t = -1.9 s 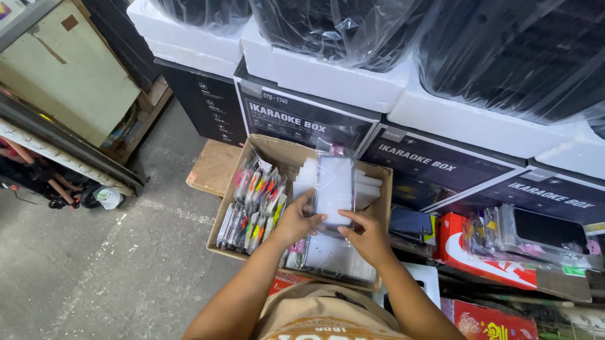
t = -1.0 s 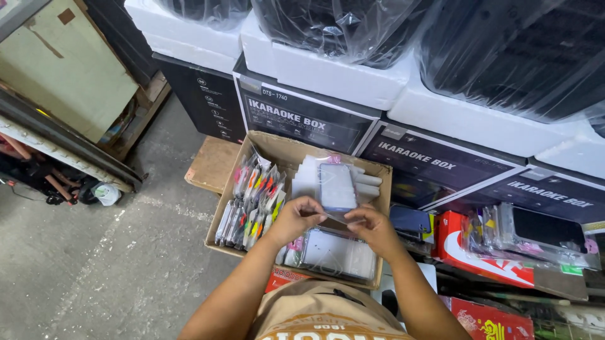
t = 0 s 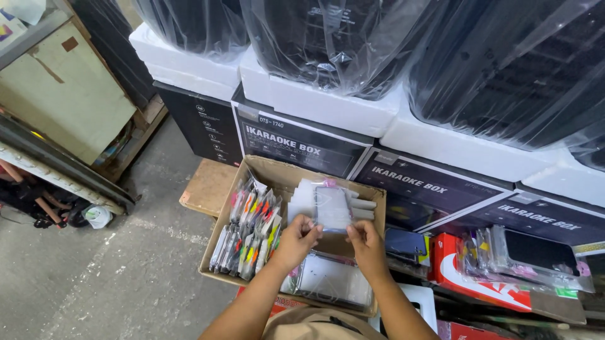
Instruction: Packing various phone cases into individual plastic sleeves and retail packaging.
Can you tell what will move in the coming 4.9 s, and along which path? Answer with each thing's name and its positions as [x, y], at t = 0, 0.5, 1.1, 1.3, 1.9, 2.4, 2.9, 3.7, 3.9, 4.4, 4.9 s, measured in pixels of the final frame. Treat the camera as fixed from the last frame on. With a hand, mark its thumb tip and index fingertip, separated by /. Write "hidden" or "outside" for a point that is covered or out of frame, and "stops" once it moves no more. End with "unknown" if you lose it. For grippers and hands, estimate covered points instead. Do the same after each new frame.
phone case in clear sleeve with pink tag: [332, 206] [330, 211] [330, 210] [329, 213] [320, 267] [319, 266] [325, 233] [278, 181] [279, 184] [280, 185] [283, 197]
bunch of sleeved phone cases: [329, 280] [329, 280] [329, 280] [329, 280] [329, 280] [322, 272] [326, 235] [275, 177] [276, 181] [277, 183] [279, 194]
left hand: [321, 227]/[313, 229] [316, 226]/[310, 234] [316, 237]/[325, 233] [316, 243]/[299, 209] [292, 260]/[293, 242] [311, 277]/[316, 239] [319, 252]/[309, 194] [277, 204]/[262, 160] [286, 202]/[262, 166] [277, 174]/[247, 149] [275, 197]/[280, 182]
right hand: [348, 228]/[349, 229] [348, 226]/[350, 233] [346, 236]/[337, 229] [353, 238]/[356, 217] [356, 268]/[348, 249] [332, 284]/[327, 248] [332, 252]/[324, 215] [280, 208]/[285, 173] [281, 205]/[281, 179] [279, 204]/[289, 175] [292, 210]/[287, 187]

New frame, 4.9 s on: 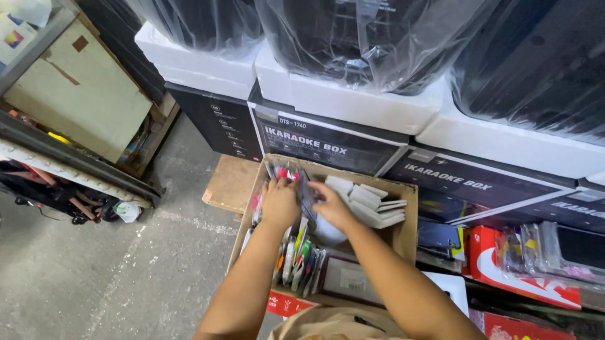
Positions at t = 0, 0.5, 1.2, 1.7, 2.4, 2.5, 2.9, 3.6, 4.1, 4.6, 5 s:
pile of white foam inserts: [364, 204] [368, 195] [378, 191] [379, 193] [391, 203] [391, 205] [396, 200] [392, 207] stops
blue phone case: [438, 235] [438, 235] [438, 235] [438, 235] [438, 235] [438, 235] [438, 235] [438, 235] [433, 232] [445, 234] [474, 237]
clear sleeve with yellow CASE header: hidden hidden hidden hidden hidden hidden [444, 234] [444, 234] [441, 235] [450, 235] [480, 238]
left hand: [294, 197]/[298, 181] [349, 223]/[358, 190] [334, 198]/[337, 173] [345, 232]/[355, 198] [388, 238]/[411, 194] [386, 237]/[410, 199] [412, 232]/[422, 190] [408, 240]/[397, 220] [407, 235]/[397, 227] [426, 236]/[414, 227] [476, 270]/[472, 250]
right hand: [313, 208]/[307, 185] [373, 233]/[372, 222] [375, 224]/[367, 205] [374, 209]/[367, 194] [423, 209]/[420, 202] [432, 218]/[429, 210] [436, 247]/[432, 240] [430, 260]/[440, 238] [431, 262]/[442, 237] [435, 249]/[433, 244] [471, 253]/[469, 240]

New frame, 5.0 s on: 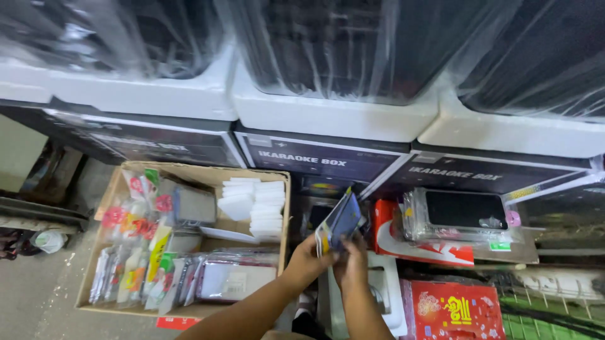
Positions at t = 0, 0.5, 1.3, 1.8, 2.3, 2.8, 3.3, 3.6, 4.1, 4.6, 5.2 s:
blue phone case: [343, 221] [209, 234] [143, 260] [138, 261] [117, 269] [111, 261] [130, 248] [158, 232] [179, 222] [192, 225] [168, 243]
clear sleeve with yellow CASE header: [337, 224] [219, 235] [161, 257] [158, 258] [163, 255] [147, 253] [143, 246] [141, 242] [165, 232] [171, 225] [98, 234]
white foam insert: hidden hidden hidden [157, 242] [141, 254] [157, 239] [168, 230] [190, 218] [211, 209] [220, 214] [203, 229]
left hand: [336, 257]/[336, 236] [212, 236]/[240, 232] [159, 255]/[188, 243] [148, 250]/[190, 244] [158, 250]/[193, 245] [162, 281]/[174, 238] [152, 248]/[183, 230] [130, 242]/[144, 215] [178, 239]/[192, 230] [191, 240]/[194, 225] [142, 236]/[139, 223]
right hand: [343, 238]/[346, 224] [252, 232]/[264, 203] [261, 240]/[258, 238] [187, 264]/[177, 249] [163, 296]/[151, 295] [173, 295]/[160, 283] [179, 260]/[193, 221] [188, 256]/[211, 212] [188, 252]/[218, 206] [203, 246]/[231, 203] [199, 264]/[215, 217]

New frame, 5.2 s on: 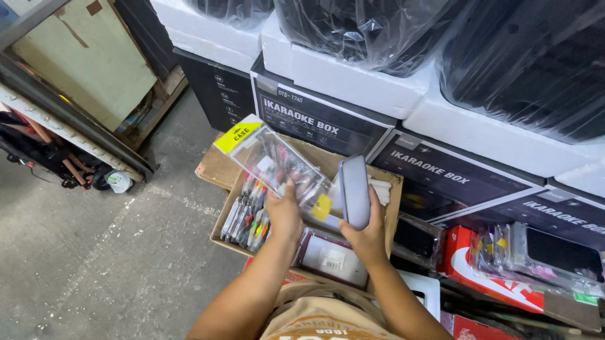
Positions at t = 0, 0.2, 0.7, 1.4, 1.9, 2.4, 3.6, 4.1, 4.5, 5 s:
blue phone case: [354, 192] [343, 193] [331, 194] [326, 202] [327, 207] [333, 198] [319, 182] stops
clear sleeve with yellow CASE header: [271, 168] [261, 157] [257, 149] [253, 150] [263, 149] [266, 154] [314, 175] [316, 180] stops
white foam insert: [355, 192] [343, 193] [331, 194] [326, 202] [327, 207] [333, 198] [318, 181] stops
left hand: [291, 182]/[284, 171] [284, 178]/[278, 168] [285, 176]/[277, 164] [282, 174]/[285, 161] [279, 174]/[294, 160] [286, 177]/[294, 157] [321, 193]/[331, 189] [318, 193]/[333, 194] [314, 190]/[333, 192] [308, 188]/[325, 185]
right hand: [342, 220]/[371, 185] [335, 224]/[368, 185] [326, 231]/[357, 183] [330, 236]/[347, 189] [337, 243]/[343, 191] [337, 235]/[352, 187] [332, 227]/[343, 201] [338, 209]/[355, 192] [350, 201]/[352, 192] [345, 213]/[351, 202]

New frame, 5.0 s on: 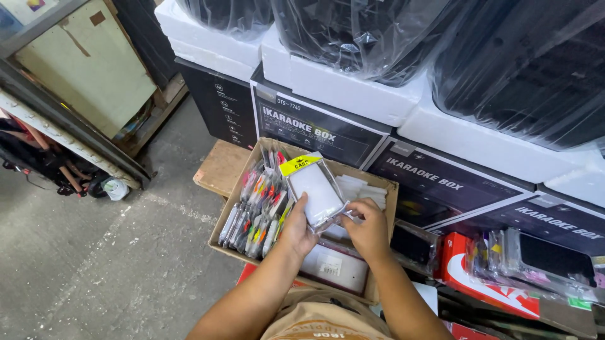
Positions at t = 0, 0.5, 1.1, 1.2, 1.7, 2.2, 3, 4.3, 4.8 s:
blue phone case: [315, 193] [313, 195] [320, 193] [319, 192] [314, 187] [298, 169] [310, 176] [332, 186] [343, 195]
clear sleeve with yellow CASE header: [313, 190] [311, 192] [317, 190] [318, 189] [313, 186] [295, 168] [308, 173] [331, 182] [343, 193]
white foam insert: [315, 192] [313, 194] [320, 192] [319, 191] [314, 186] [298, 169] [310, 175] [331, 183] [342, 193]
left hand: [304, 194]/[321, 191] [304, 197]/[318, 194] [310, 193]/[323, 192] [310, 194]/[322, 191] [302, 187]/[316, 183] [295, 179]/[302, 174] [306, 184]/[314, 180] [320, 206]/[312, 217] [332, 218]/[329, 207]
right hand: [340, 219]/[346, 207] [346, 222]/[337, 218] [341, 215]/[342, 204] [341, 216]/[342, 205] [346, 226]/[344, 225] [354, 207]/[366, 187] [358, 211]/[353, 191] [363, 208]/[359, 211] [372, 205]/[369, 208]

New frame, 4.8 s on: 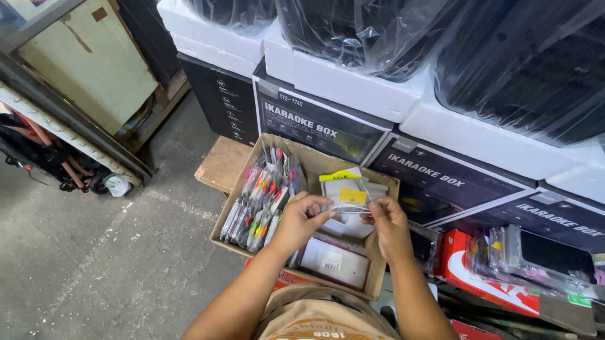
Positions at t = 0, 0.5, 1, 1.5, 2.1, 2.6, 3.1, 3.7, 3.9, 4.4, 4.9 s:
blue phone case: [344, 194] [349, 199] [350, 199] [343, 199] [337, 212] [341, 180] [340, 168] [342, 165] [341, 165] [352, 173] [348, 263]
clear sleeve with yellow CASE header: [344, 191] [349, 195] [351, 196] [345, 196] [339, 207] [341, 178] [340, 168] [342, 165] [341, 163] [352, 168] [348, 263]
white foam insert: [342, 191] hidden hidden hidden hidden [339, 177] [340, 165] [342, 164] [341, 163] [352, 171] [348, 263]
left hand: [332, 215]/[330, 204] [330, 202]/[327, 190] [334, 199]/[333, 195] [333, 196]/[329, 192] [331, 194]/[321, 195] [328, 186]/[323, 190] [328, 191]/[318, 199] [323, 196]/[315, 191] [323, 205]/[335, 196] [335, 219]/[335, 180] [346, 261]/[346, 255]
right hand: [373, 204]/[369, 207] [369, 205]/[373, 202] [368, 203]/[370, 200] [366, 196]/[369, 193] [363, 196]/[367, 197] [369, 190]/[369, 191] [368, 192]/[365, 192] [363, 197]/[379, 194] [360, 200]/[359, 197] [368, 205]/[375, 180] [371, 253]/[359, 247]

